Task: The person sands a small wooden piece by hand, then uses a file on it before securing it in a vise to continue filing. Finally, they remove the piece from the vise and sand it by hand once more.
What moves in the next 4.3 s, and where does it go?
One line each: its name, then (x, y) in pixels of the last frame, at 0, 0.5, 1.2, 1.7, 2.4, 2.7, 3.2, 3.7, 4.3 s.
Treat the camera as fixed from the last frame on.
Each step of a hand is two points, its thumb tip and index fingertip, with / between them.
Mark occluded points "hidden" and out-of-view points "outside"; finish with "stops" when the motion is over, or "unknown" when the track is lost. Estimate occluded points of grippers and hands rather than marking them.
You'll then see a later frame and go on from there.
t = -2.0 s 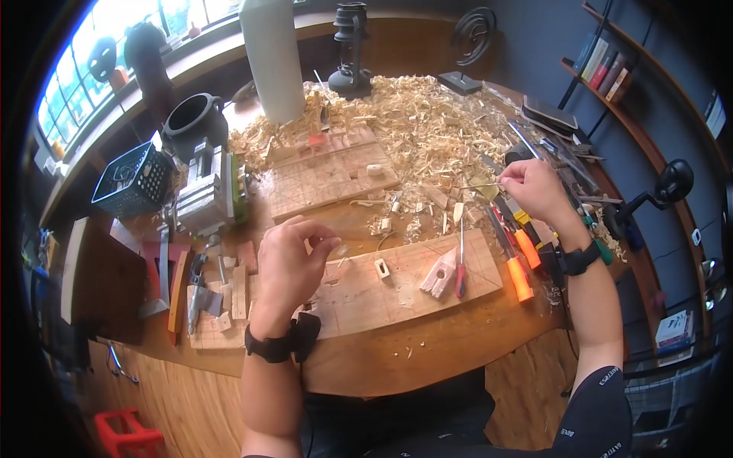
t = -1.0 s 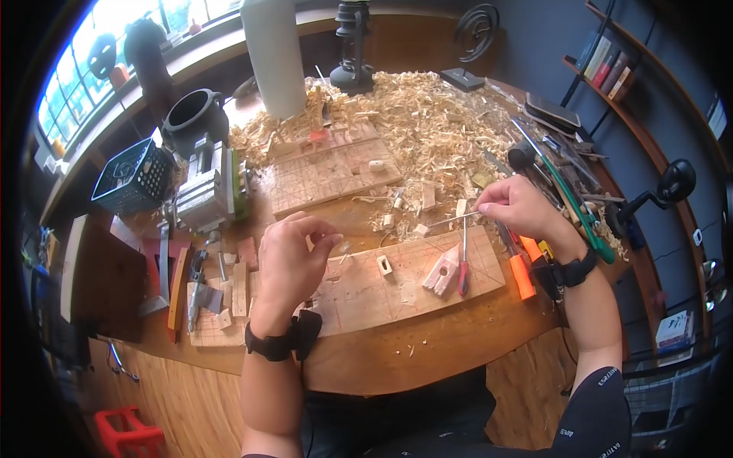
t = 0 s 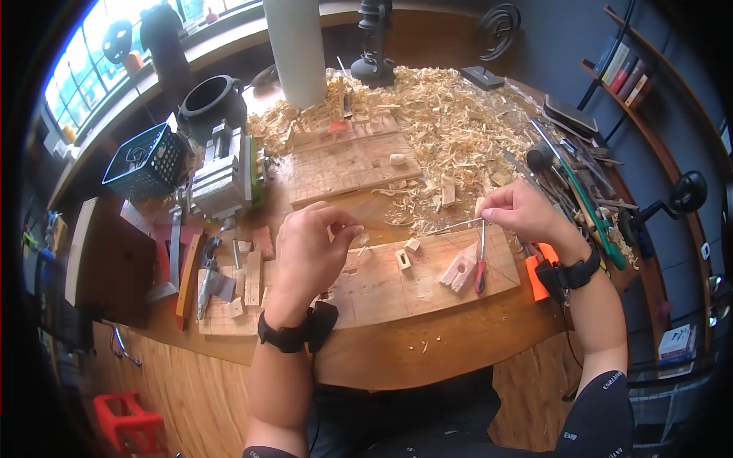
needle file with red and black handle: (470, 221) (438, 223) (478, 185) (453, 207) (459, 229) (469, 212) (482, 209) (415, 248) (416, 244)
small wooden cross-stick piece: (362, 247) (363, 246) (363, 247) (363, 246) (365, 249) (363, 248) (366, 249) (371, 245) (377, 237)
right hand: (484, 213)/(481, 215) (458, 220)/(454, 221) (489, 184)/(488, 186) (467, 202)/(464, 203) (472, 226)/(471, 231) (480, 205)/(481, 210) (499, 204)/(497, 206) (444, 246)/(436, 242) (447, 246)/(439, 242)

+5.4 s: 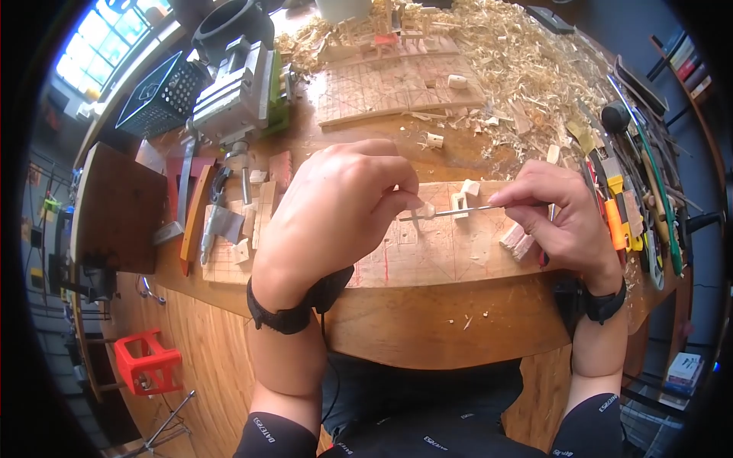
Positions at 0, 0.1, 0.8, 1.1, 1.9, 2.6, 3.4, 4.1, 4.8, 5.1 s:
needle file with red and black handle: (470, 210) (467, 211) (478, 207) (470, 209) (481, 212) (529, 202) (513, 201) (520, 206) (514, 190) (507, 190)
small wooden cross-stick piece: (416, 218) (417, 218) (420, 215) (419, 214) (420, 214) (425, 209) (422, 225) (432, 218) (432, 209) (431, 209)
left hand: (404, 198)/(396, 186) (408, 198)/(400, 188) (416, 199)/(408, 191) (414, 198)/(408, 191) (416, 196)/(408, 191) (427, 199)/(411, 199) (423, 207)/(429, 201) (426, 230)/(439, 203) (427, 218)/(433, 199) (425, 220)/(429, 199)
right hand: (511, 209)/(499, 202) (508, 211)/(494, 202) (514, 208)/(501, 201) (509, 207)/(498, 202) (523, 213)/(511, 206) (562, 195)/(554, 188) (528, 198)/(522, 189) (539, 190)/(530, 192) (545, 169)/(537, 175) (536, 172)/(530, 177)

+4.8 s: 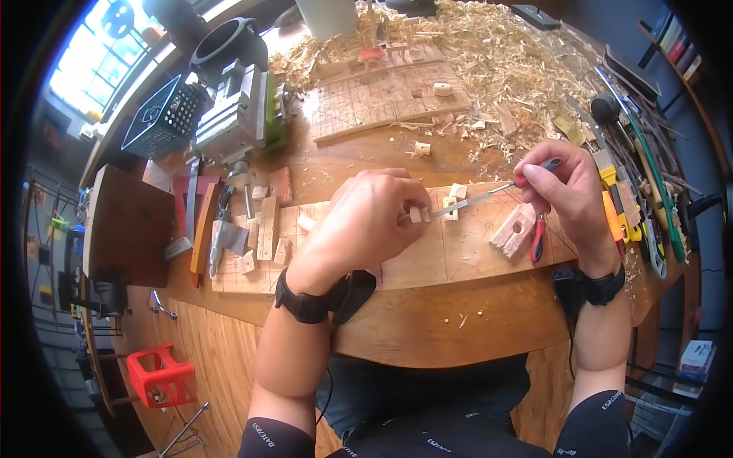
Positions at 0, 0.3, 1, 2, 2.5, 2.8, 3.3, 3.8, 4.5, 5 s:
needle file with red and black handle: (497, 190) (490, 191) (488, 191) (483, 201) (485, 199) (487, 199) (501, 195) (489, 194) (493, 180) (484, 179)
small wooden cross-stick piece: (421, 214) (421, 214) (410, 205) (407, 202) (407, 202) (407, 202) (407, 202) (405, 201) (404, 181) (402, 172)
small rounded wooden knob: (415, 214) (414, 215) (410, 196) (406, 193) (406, 192) (406, 193) (406, 194) (401, 195) (396, 174) (388, 166)
left hand: (417, 223)/(422, 204) (415, 225)/(418, 204) (413, 213)/(409, 198) (411, 212)/(406, 201) (410, 213)/(403, 198) (406, 214)/(400, 199) (407, 213)/(401, 198) (403, 209)/(400, 196) (409, 196)/(412, 184) (405, 191)/(407, 173)
right hand: (525, 167)/(519, 174) (518, 171)/(513, 176) (515, 174)/(513, 181) (507, 195)/(513, 202) (511, 192)/(515, 199) (511, 191)/(516, 195) (526, 182)/(532, 191) (516, 180)/(515, 189) (532, 164)/(533, 175) (529, 167)/(530, 179)

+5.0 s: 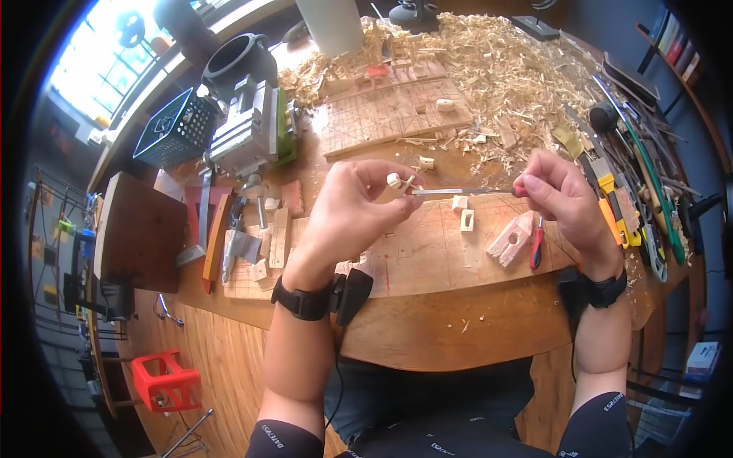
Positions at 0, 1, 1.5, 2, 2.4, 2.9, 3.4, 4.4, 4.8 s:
needle file with red and black handle: (483, 191) (492, 181) (489, 186) (490, 176) (490, 177) (487, 177) (485, 181) stops
small wooden cross-stick piece: (407, 185) (404, 179) stops
small rounded wooden knob: (394, 180) (393, 172) (391, 172) (391, 171) (388, 170) (383, 167) (380, 170) (387, 172) hidden
left hand: (410, 203)/(411, 187) (413, 193)/(415, 172) (415, 195)/(415, 175) (415, 191)/(415, 174) (414, 189)/(414, 172) (414, 188)/(416, 165) (416, 187)/(413, 165) (416, 194)/(415, 173) (415, 193)/(415, 172)
right hand: (525, 179)/(526, 190) (531, 174)/(535, 183) (529, 177)/(530, 186) (530, 167)/(530, 176) (537, 167)/(534, 179) (529, 168)/(527, 177) (532, 169)/(528, 180) (527, 172)/(526, 184) (533, 169)/(529, 179)

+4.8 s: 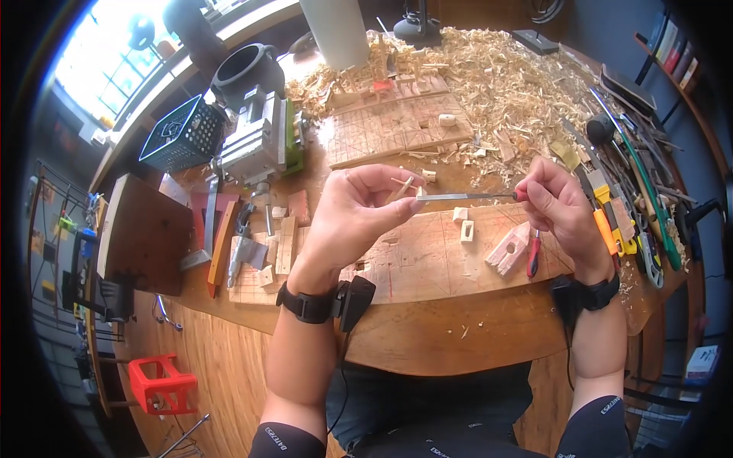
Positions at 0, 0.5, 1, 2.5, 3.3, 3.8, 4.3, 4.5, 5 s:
needle file with red and black handle: (484, 196) (481, 196) (479, 200) (504, 201) (522, 225) (516, 214) (501, 214) (495, 220) (472, 216)
small wooden cross-stick piece: (405, 187) (405, 188) (406, 188) (426, 245) (432, 256) (436, 262) stops
small rounded wooden knob: hidden hidden hidden (334, 269) (334, 269) (335, 269) (357, 263) (389, 269) (411, 247)
left hand: (419, 204)/(419, 185) (419, 205)/(419, 185) (418, 206)/(418, 188) (443, 244)/(435, 223) (455, 263)/(436, 209) (332, 273)/(322, 260) (346, 269)/(341, 263) (383, 273)/(379, 261) (402, 247)/(412, 237)
right hand: (530, 182)/(526, 191) (523, 186)/(522, 197) (522, 186)/(523, 197) (441, 230)/(438, 223) (444, 256)/(438, 253) (447, 249)/(449, 251) stops

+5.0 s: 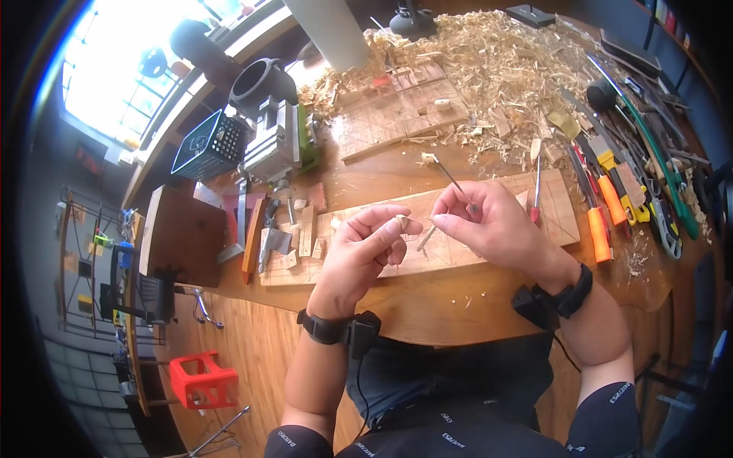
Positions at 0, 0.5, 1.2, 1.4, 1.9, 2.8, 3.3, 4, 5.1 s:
needle file with red and black handle: (459, 189) (423, 193) (449, 177) (447, 177) (440, 183) (436, 184) (428, 190) stops
small rounded wooden knob: (403, 221) (406, 221) (419, 212) (425, 214) (425, 213) (425, 213) (428, 217) (428, 218) (422, 215)
left hand: (395, 221)/(405, 212) (393, 221)/(404, 210) (405, 212)/(412, 201) (416, 214)/(418, 203) (413, 214)/(415, 209) (421, 223)/(419, 208) (425, 223)/(422, 215) (425, 225)/(422, 216) (432, 225)/(429, 228)

